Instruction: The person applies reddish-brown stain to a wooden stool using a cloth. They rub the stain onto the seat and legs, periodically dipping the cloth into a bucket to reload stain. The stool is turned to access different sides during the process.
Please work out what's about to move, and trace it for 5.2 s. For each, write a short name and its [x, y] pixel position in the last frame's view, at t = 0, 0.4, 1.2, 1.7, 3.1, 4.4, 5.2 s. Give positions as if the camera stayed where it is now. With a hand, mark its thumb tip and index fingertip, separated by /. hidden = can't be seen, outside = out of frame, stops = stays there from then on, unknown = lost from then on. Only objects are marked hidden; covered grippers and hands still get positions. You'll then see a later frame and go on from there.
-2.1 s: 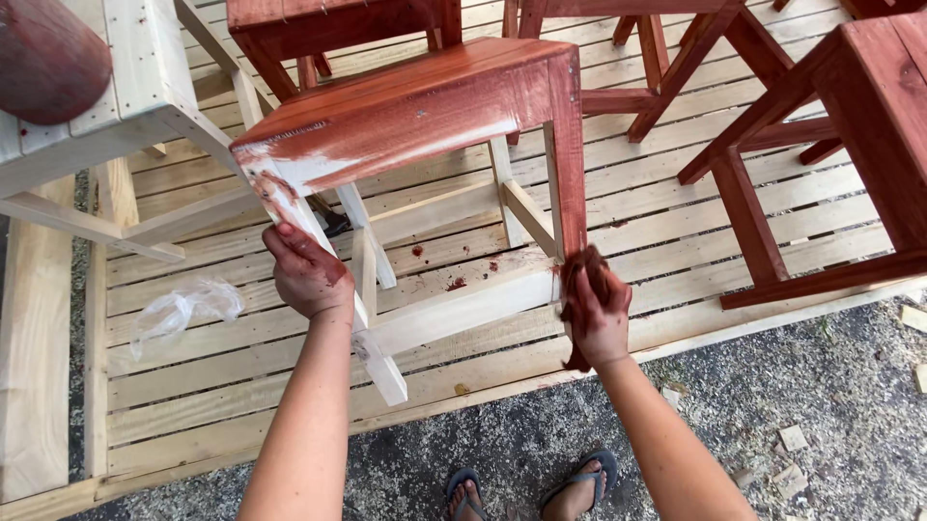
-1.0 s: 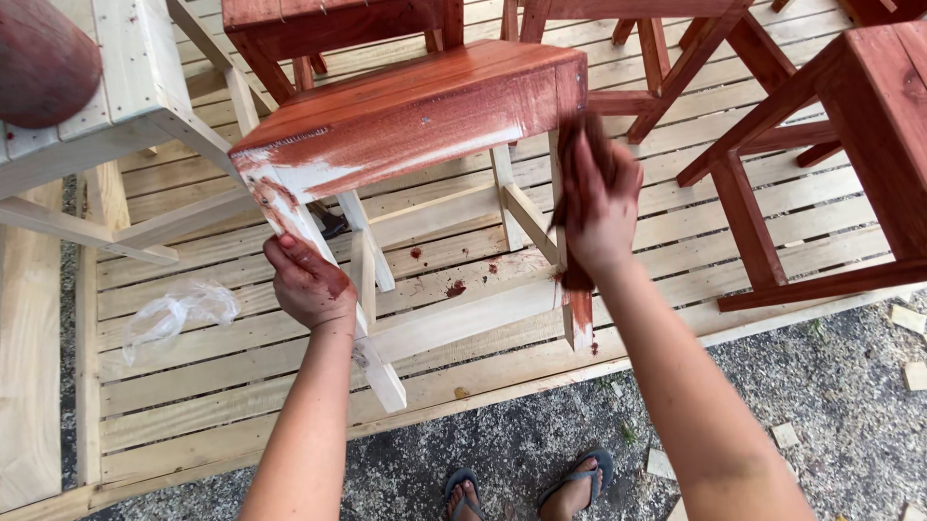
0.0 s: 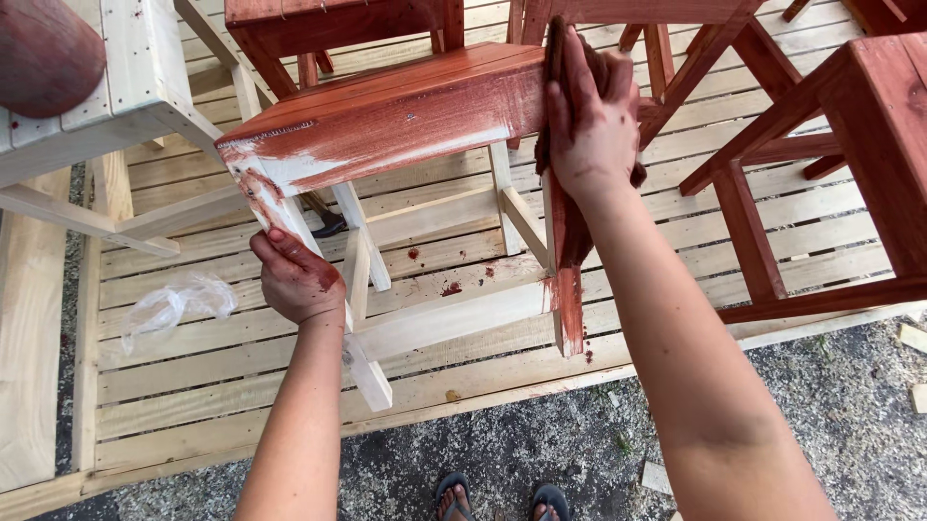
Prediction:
partly stained wooden stool: [413, 130] [405, 133] [404, 132] [404, 127] [402, 124] [401, 112] [416, 116]
stain-soaked cloth: [577, 94] [578, 242] [573, 102] [579, 320] [576, 250] [593, 323] [629, 60]
left hand: [276, 230]/[280, 234] [273, 230]/[280, 238] [270, 230]/[279, 238] [266, 222]/[272, 230] [295, 275]/[296, 278] [303, 271]/[306, 274] [316, 275]/[316, 277]
right hand: [557, 105]/[572, 49] [564, 230]/[579, 189] [549, 126]/[556, 75] [566, 329]/[571, 301] [559, 261]/[571, 229] [578, 297]/[594, 284] [687, 16]/outside

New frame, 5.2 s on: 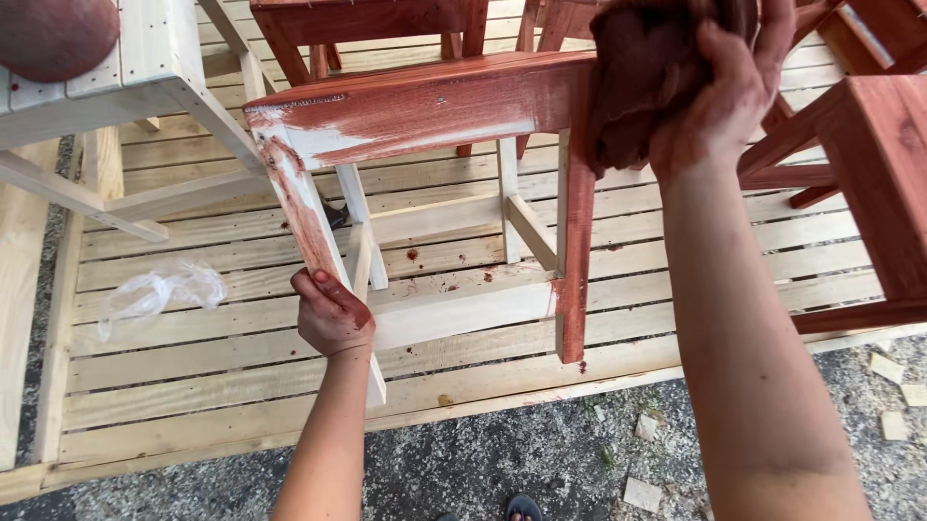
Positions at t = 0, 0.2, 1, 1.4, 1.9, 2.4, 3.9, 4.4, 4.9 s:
stain-soaked cloth: [652, 80] [585, 79] [594, 288] [628, 165] [619, 117] [617, 202] [598, 301] [630, 375] [600, 83]
left hand: [319, 270]/[318, 272] [320, 262]/[319, 270] [317, 260]/[316, 264] [320, 263]/[317, 266] [316, 270]/[315, 272] [320, 267]/[318, 269] [313, 265]/[310, 268] [314, 256]/[313, 259] [306, 224]/[310, 231]
right hand: [711, 43]/outside [610, 48]/outside [578, 299]/[619, 283] [605, 178]/[662, 145] [597, 152]/[655, 115] [597, 212]/[641, 176] [579, 313]/[613, 290] [618, 368]/[657, 351] [618, 59]/outside

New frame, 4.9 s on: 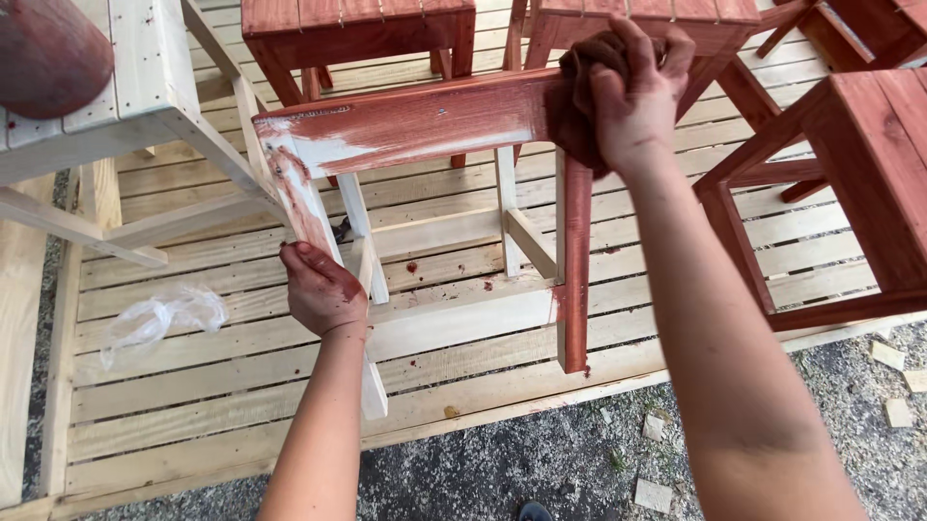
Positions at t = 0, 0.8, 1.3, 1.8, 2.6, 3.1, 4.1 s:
partly stained wooden stool: [432, 132] [431, 137] [431, 141] [419, 139] [442, 132] [501, 127] [439, 141]
stain-soaked cloth: [587, 94] [604, 214] [600, 103] [592, 341] [639, 122] [428, 126] [536, 102]
left hand: [304, 243]/[309, 250] [308, 247]/[312, 255] [305, 253]/[309, 261] [297, 246]/[299, 251] [317, 246]/[324, 254] [323, 252]/[331, 251] [323, 253]/[324, 248]
right hand: [604, 71]/[624, 11] [588, 205]/[622, 189] [585, 97]/[629, 76] [576, 335]/[610, 324] [632, 109]/[670, 93] [419, 155]/[416, 116] [533, 134]/[523, 104]

